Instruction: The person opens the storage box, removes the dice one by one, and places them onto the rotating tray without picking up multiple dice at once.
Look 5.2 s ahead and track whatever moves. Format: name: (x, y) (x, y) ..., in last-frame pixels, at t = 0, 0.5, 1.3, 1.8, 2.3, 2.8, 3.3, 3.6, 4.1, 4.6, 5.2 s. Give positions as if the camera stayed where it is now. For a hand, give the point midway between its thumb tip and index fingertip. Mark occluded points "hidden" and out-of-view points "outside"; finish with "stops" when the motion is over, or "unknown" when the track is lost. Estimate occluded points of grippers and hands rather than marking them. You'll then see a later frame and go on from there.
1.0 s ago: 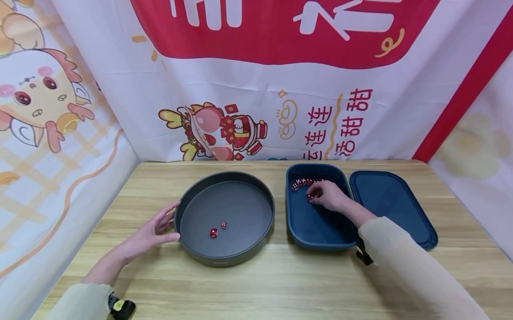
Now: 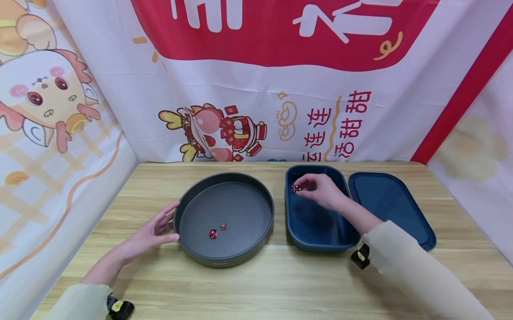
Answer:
red die with white pips: (298, 188) (267, 196) (229, 206) (225, 213) (224, 217) stops
right hand: (292, 190) (263, 197) (224, 206) (219, 213) (220, 215) (234, 210) (282, 190) (294, 185) (290, 186) stops

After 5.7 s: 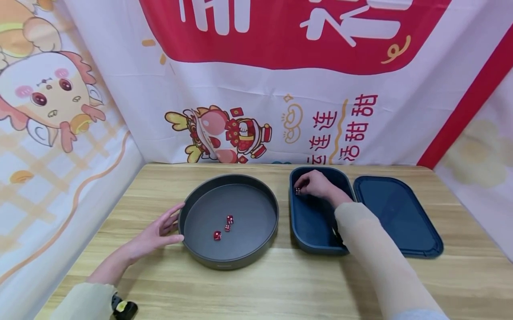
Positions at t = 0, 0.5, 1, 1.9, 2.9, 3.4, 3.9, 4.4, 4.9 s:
red die with white pips: (297, 190) (300, 176) (267, 189) (251, 217) stops
red die with white pips: hidden hidden hidden hidden hidden hidden (319, 186) (315, 193) (314, 197)
right hand: (294, 190) (295, 176) (264, 189) (247, 210) (307, 181) (314, 189) (313, 187) (310, 194) (309, 197)

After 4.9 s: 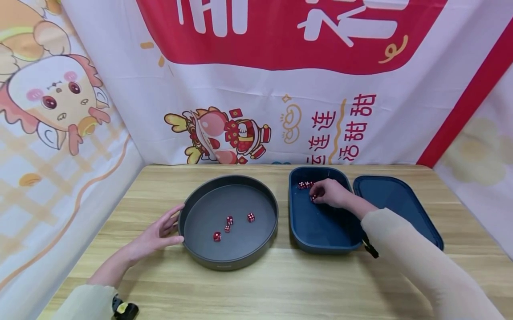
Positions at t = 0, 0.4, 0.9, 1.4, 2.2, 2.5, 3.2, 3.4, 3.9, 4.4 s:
red die with white pips: (313, 197) (311, 194) (294, 197) (261, 211) (235, 228) (231, 232) stops
right hand: (308, 198) (306, 193) (288, 198) (255, 211) (228, 229) (229, 228) (242, 223) (256, 220) (302, 202) (315, 193)

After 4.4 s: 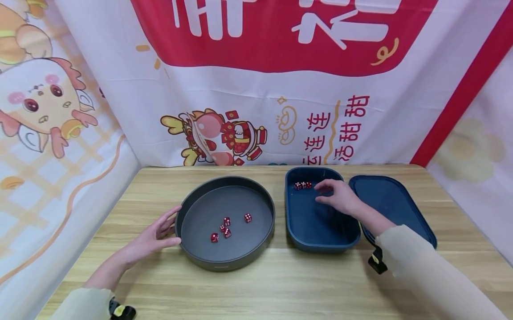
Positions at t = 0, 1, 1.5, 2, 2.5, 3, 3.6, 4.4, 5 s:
red die with white pips: hidden hidden (320, 187) (316, 190) (314, 195) (312, 198) (311, 195) (267, 200) (236, 224)
right hand: (311, 193) (308, 185) (308, 187) (307, 190) (307, 194) (305, 198) (304, 194) (260, 202) (231, 225)

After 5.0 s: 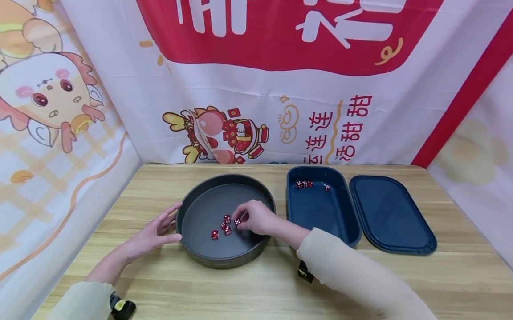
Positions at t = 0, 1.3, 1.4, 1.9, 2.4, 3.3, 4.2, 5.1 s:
red die with white pips: (327, 188) (327, 188) (327, 188) (327, 188) (325, 189) (321, 190) (312, 197) (308, 187)
right hand: (232, 223) (270, 211) (279, 206) (310, 192) (312, 189) (310, 190) (307, 197) (304, 187)

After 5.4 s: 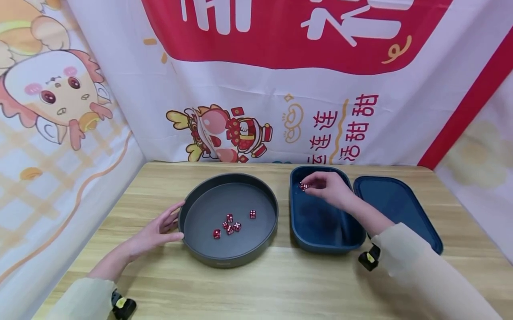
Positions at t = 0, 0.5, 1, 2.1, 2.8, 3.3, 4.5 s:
red die with white pips: (305, 187) (280, 198) (259, 215) (245, 228) stops
right hand: (299, 188) (277, 198) (254, 214) (240, 223) (282, 189) (302, 185) (296, 178)

